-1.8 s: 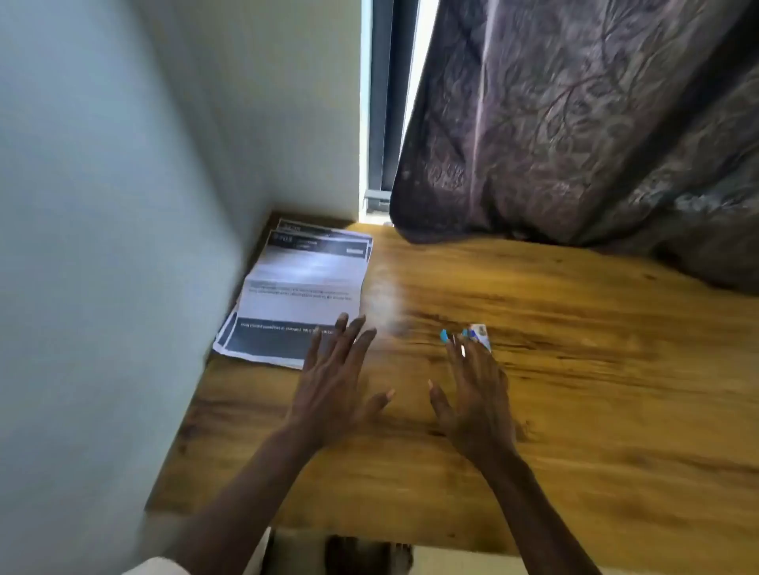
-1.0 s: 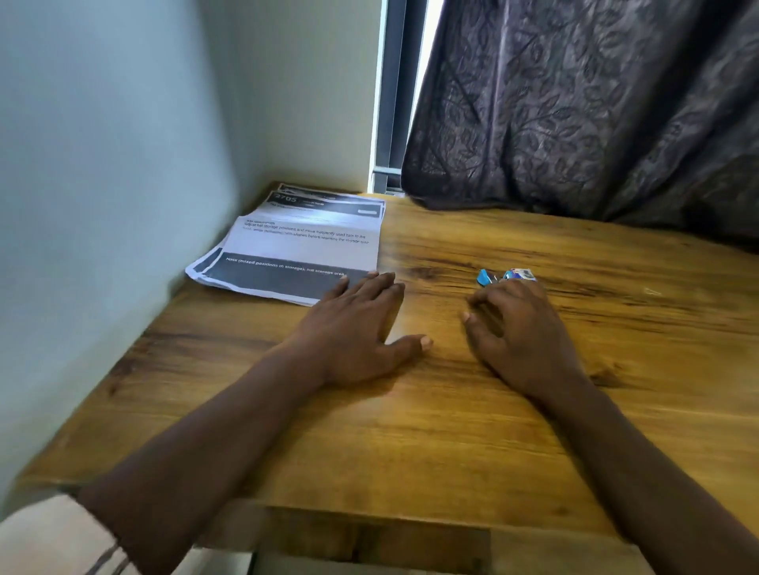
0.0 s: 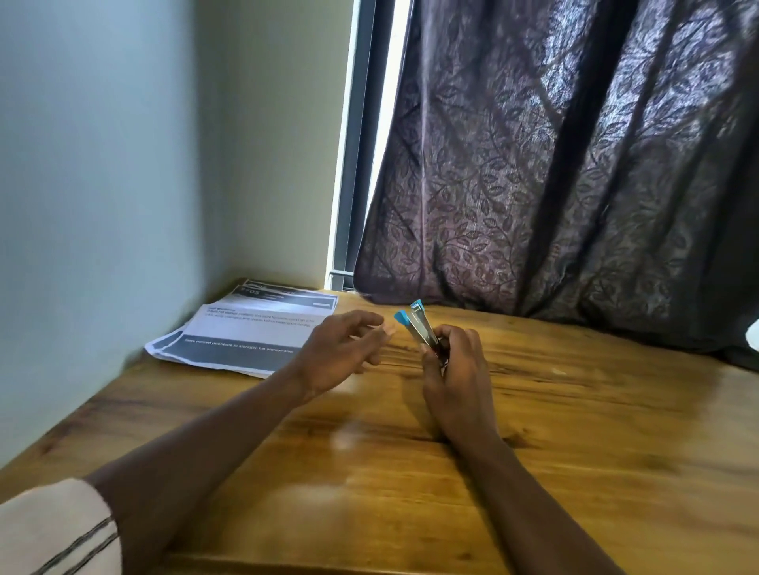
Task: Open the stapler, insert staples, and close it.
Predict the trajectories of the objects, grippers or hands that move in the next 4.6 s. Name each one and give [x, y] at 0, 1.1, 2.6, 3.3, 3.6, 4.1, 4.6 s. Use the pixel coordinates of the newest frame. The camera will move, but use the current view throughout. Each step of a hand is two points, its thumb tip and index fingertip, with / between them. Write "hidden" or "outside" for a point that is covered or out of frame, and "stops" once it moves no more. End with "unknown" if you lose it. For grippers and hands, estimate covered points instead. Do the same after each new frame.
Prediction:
metal stapler with blue tips: [426, 333] [412, 356] [395, 345] [397, 354] [398, 355] [401, 354] [404, 367]
left hand: [389, 328]/[386, 320] [402, 360]/[403, 332] [359, 329]/[355, 317] [408, 349]/[397, 342] [407, 349]/[399, 344] [401, 348]/[404, 340] [399, 349]/[409, 363]
right hand: [425, 350]/[433, 333] [407, 354]/[409, 340] [451, 343]/[445, 337] [420, 350]/[412, 339] [413, 350]/[416, 332] [421, 348]/[430, 333] [443, 340]/[458, 333]

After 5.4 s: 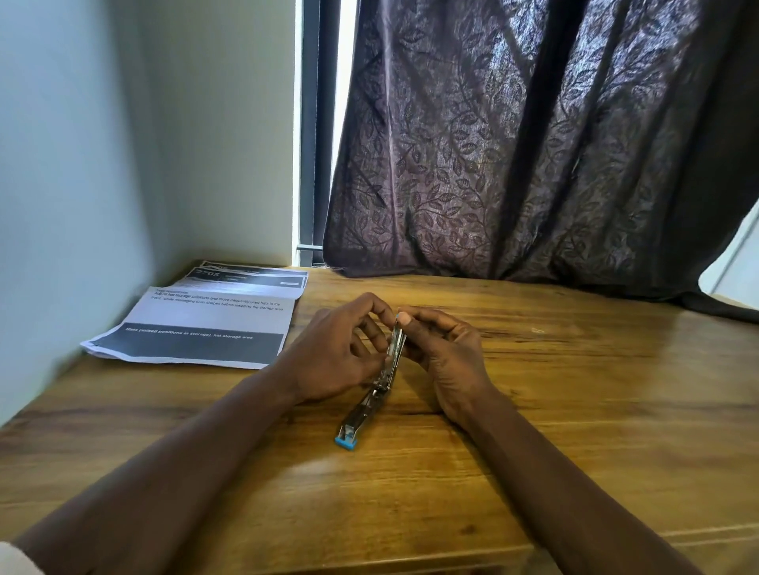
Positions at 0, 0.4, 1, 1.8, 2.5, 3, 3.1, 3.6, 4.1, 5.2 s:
metal stapler with blue tips: [378, 388] [380, 386] [390, 394] [395, 400] [402, 403] [426, 391] [428, 389] [420, 388] stops
small blue and white staple box: hidden hidden hidden hidden [427, 328] [430, 331] [431, 331] [414, 293] [374, 304] [383, 316]
short strip of staples: hidden hidden hidden [375, 339] [355, 355] stops
left hand: [392, 364]/[393, 325] [383, 370]/[398, 356] [397, 369]/[406, 362] [371, 329]/[368, 322] [383, 365]/[406, 329] [388, 377]/[381, 361] [391, 381]/[379, 365] [388, 324]/[383, 301] [361, 307]/[361, 288] [357, 306]/[353, 294]
right hand: [400, 321]/[400, 313] [403, 322]/[405, 318] [402, 325]/[403, 323] [395, 327]/[392, 329] [384, 345]/[411, 297] [438, 314]/[437, 313] [434, 314]/[440, 317] [413, 309]/[418, 284] [399, 313]/[385, 291] [396, 316]/[389, 305]

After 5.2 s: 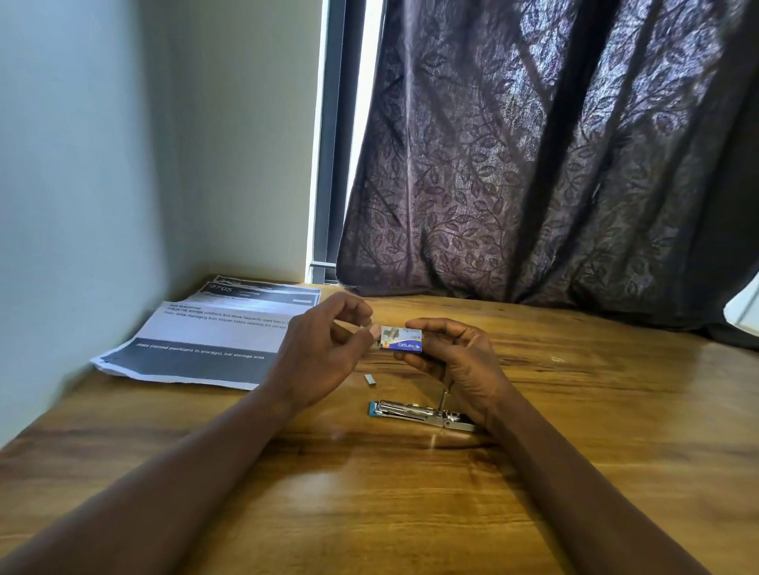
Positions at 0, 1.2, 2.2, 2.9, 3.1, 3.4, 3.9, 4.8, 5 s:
small blue and white staple box: [401, 339] [405, 340] [421, 336] [421, 337] [421, 337] [419, 338] [402, 348] stops
left hand: [374, 327]/[370, 314] [374, 337]/[376, 333] [344, 356]/[346, 355] [371, 375]/[384, 362] [372, 376]/[378, 370] [378, 350]/[382, 340] [372, 336]/[376, 328] [368, 337]/[369, 326] [371, 341]/[369, 335]
right hand: [413, 339]/[406, 327] [417, 343]/[413, 331] [431, 342]/[427, 331] [430, 345]/[426, 328] [429, 344]/[424, 328] [426, 345]/[423, 331] [414, 356]/[408, 341] stops

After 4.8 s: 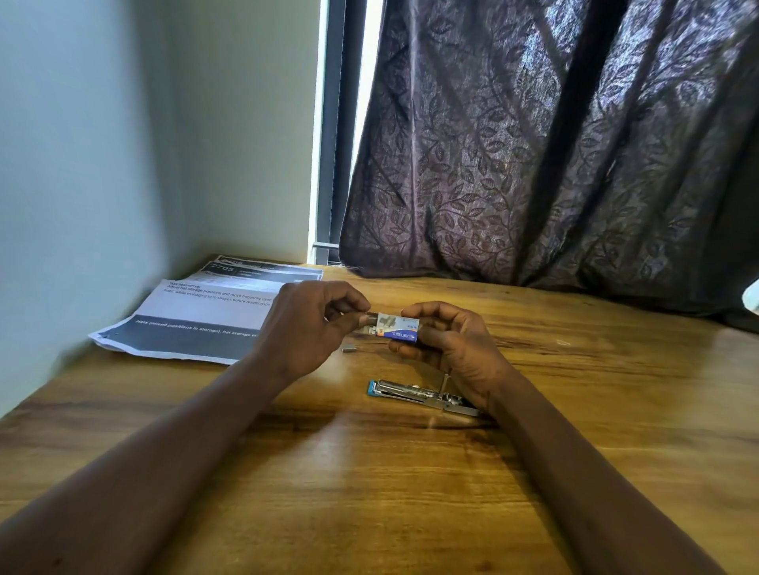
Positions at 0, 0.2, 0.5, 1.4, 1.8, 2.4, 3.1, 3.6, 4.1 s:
metal stapler with blue tips: [435, 398] [435, 398] [435, 398] [435, 398] [435, 398] [435, 398] [437, 402] [432, 371] [441, 370]
small blue and white staple box: [397, 327] [395, 331] [400, 327] [399, 324] [400, 321] [441, 337] [434, 343] stops
left hand: [366, 317]/[367, 306] [368, 321]/[367, 315] [367, 300]/[365, 302] [373, 319]/[371, 310] [380, 314]/[379, 310] [376, 328]/[374, 323] [350, 346]/[356, 333] [381, 338]/[391, 330] [403, 343]/[408, 333]
right hand: [409, 333]/[403, 320] [409, 336]/[401, 322] [412, 335]/[405, 322] [413, 329]/[404, 318] [417, 310]/[395, 310] [449, 330]/[452, 327] [449, 355]/[436, 367] [426, 376]/[432, 364] [423, 373]/[431, 356]

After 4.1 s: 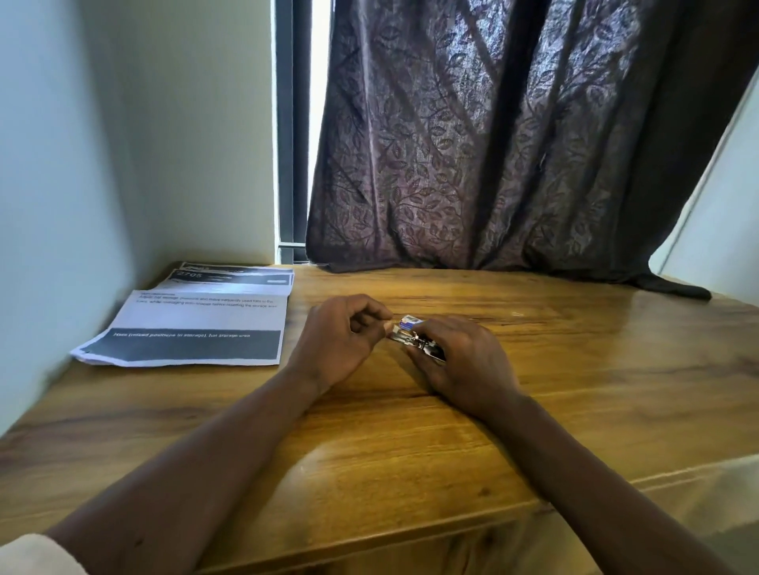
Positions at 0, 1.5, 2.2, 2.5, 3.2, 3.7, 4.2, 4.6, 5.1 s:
metal stapler with blue tips: [425, 345] [402, 337] [407, 328] [400, 330] [410, 331] [384, 318] [405, 321] stops
left hand: [389, 325]/[393, 316] [386, 339]/[393, 332] [375, 331]/[389, 322] [376, 331]/[384, 326] [363, 310]/[363, 302] [351, 292]/[342, 275] [411, 330]/[405, 309] [415, 337]/[419, 305] [414, 337]/[418, 308]
right hand: [408, 349]/[413, 334] [410, 337]/[402, 323] [419, 329]/[410, 303] [411, 338]/[399, 305] [416, 343]/[424, 326] [416, 331]/[418, 311] [404, 336]/[411, 303] [401, 341]/[414, 291] [403, 337]/[405, 301]

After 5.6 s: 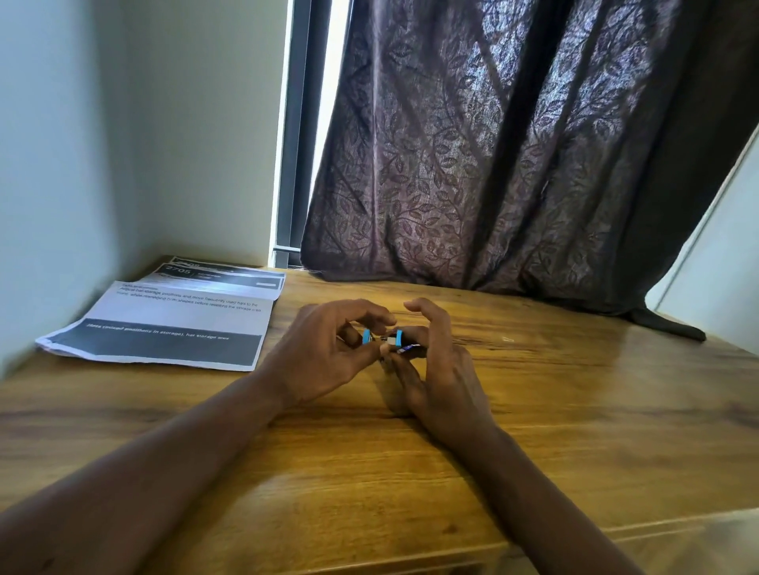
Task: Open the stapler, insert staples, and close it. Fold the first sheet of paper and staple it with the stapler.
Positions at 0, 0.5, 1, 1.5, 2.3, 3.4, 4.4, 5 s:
metal stapler with blue tips: [383, 340] [380, 343] [389, 370] [399, 366] [421, 381] stops
printed sheet of paper with dark bands: [180, 311] [180, 311] [180, 311] [180, 311] [180, 311] [222, 280] [248, 319] [257, 338]
left hand: [386, 348]/[395, 317] [391, 353]/[385, 334] [364, 351]/[371, 341] [328, 325]/[329, 319] [225, 326]/[189, 282] [210, 276]/[188, 245] [224, 286]/[226, 277] [269, 305]/[271, 301]
right hand: [384, 352]/[405, 299] [388, 359]/[390, 323] [383, 363]/[375, 328] [392, 359]/[393, 352] [293, 301]/[301, 311] [300, 272]/[296, 270] [312, 293]/[315, 289] [283, 307]/[286, 295]

